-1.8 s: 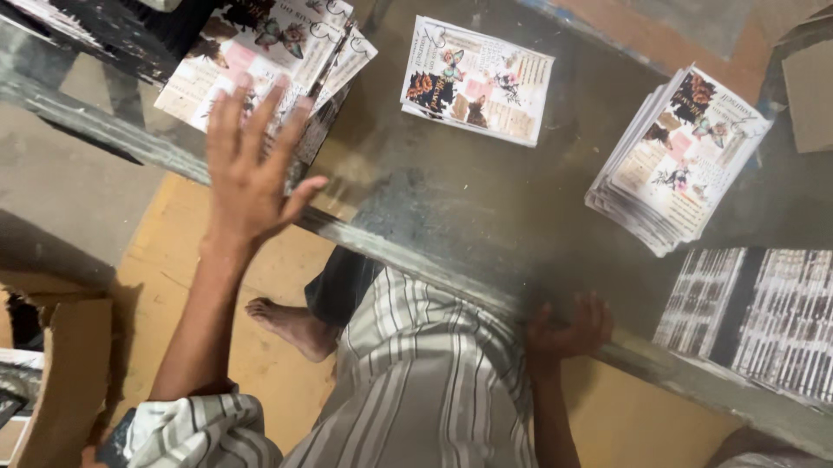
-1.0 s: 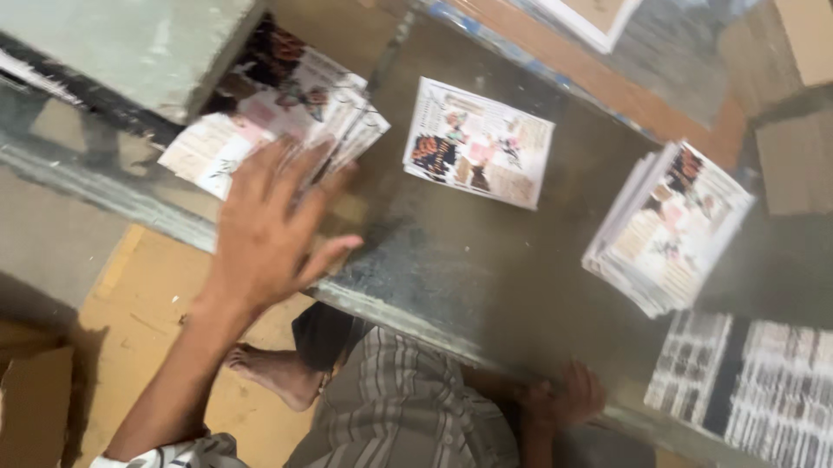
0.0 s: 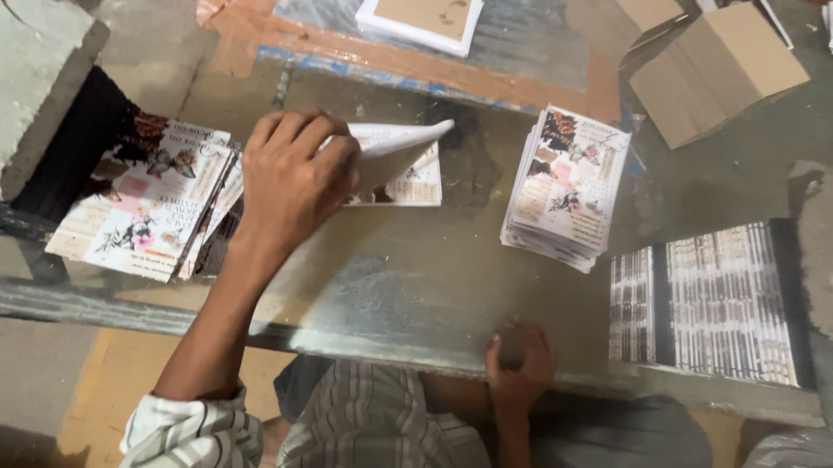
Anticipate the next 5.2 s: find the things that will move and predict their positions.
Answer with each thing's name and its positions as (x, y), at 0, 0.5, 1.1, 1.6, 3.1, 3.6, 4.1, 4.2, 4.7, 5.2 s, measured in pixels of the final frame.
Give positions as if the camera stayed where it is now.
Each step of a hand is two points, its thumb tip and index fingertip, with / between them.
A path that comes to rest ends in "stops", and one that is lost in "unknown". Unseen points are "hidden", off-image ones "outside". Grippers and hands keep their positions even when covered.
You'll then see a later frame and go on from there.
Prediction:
small bunch of floral butterfly printed covers: (388, 149) (431, 253) (434, 246) (435, 250) (378, 146) stops
cardboard cover with floral printed paper: hidden hidden hidden hidden (426, 331) (430, 311) (430, 289) stops
left hand: (355, 161)/(346, 152) (466, 379)/(467, 352) (461, 309)/(451, 277) (452, 300)/(443, 285) (403, 339)/(433, 308) (399, 293)/(433, 266) (401, 278)/(420, 254) (404, 278)/(420, 261) (404, 280)/(421, 264) (424, 302)/(392, 248)
right hand: (502, 336)/(517, 323) (482, 294)/(489, 270) (465, 285)/(460, 286) (464, 283)/(459, 275) (467, 330)/(464, 315) (473, 292)/(474, 272) (471, 279)/(461, 261) (467, 276)/(460, 260) (430, 302)/(474, 251) (441, 311)/(500, 259)

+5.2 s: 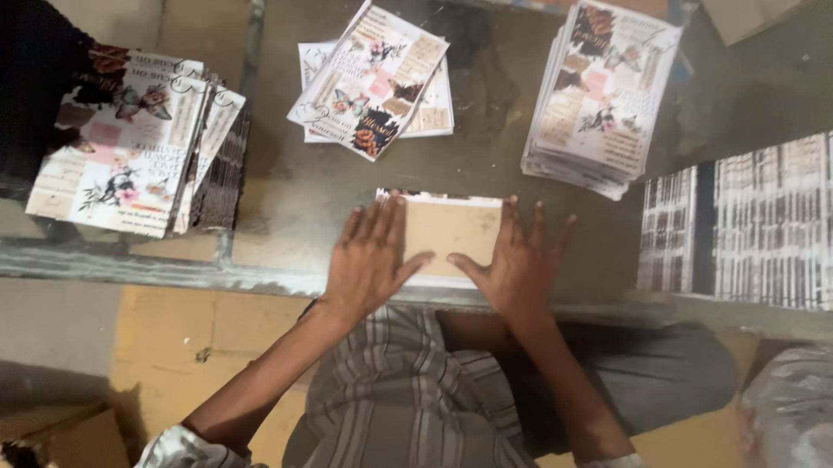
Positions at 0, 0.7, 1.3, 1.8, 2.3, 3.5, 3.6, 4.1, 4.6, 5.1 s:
cardboard cover with floral printed paper: (440, 239) (442, 211) (443, 267) (451, 266) (460, 244) (449, 256) (452, 265) (457, 264) (449, 264) (446, 261)
left hand: (429, 254)/(391, 198) (391, 237)/(388, 236) (404, 251)/(442, 228) (412, 255)/(436, 227) (337, 234)/(343, 204) (423, 258)/(398, 266) (421, 272)/(403, 271) (442, 228)/(454, 222) (418, 183)/(430, 214) (432, 186)/(437, 207)
right hand: (448, 261)/(510, 201) (447, 261)/(510, 225) (497, 258)/(499, 238) (471, 256)/(473, 234) (458, 262)/(539, 226) (503, 271)/(517, 243) (511, 261)/(513, 249) (533, 228)/(507, 231) (512, 223)/(502, 225) (508, 221)/(503, 218)

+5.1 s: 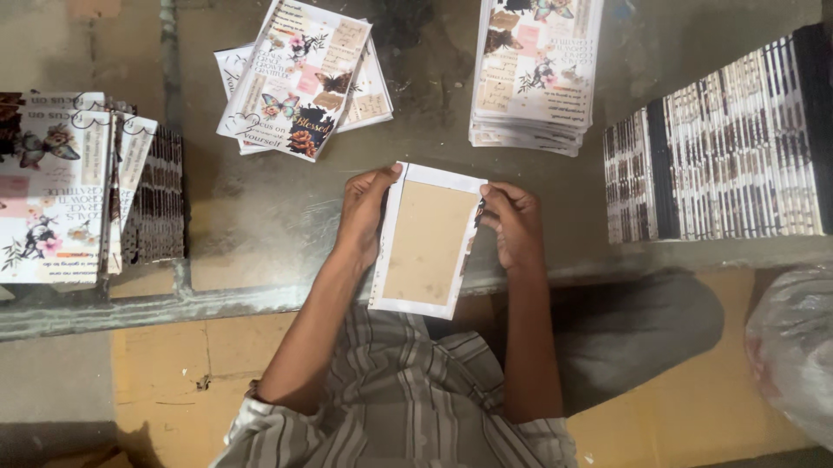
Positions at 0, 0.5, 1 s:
cardboard cover with floral printed paper: (427, 241) (428, 245) (408, 262)
left hand: (397, 167)/(406, 188) (407, 184)/(414, 186) (392, 215)/(405, 172)
right hand: (485, 189)/(481, 186) (477, 190)/(479, 184) (450, 215)/(450, 205)

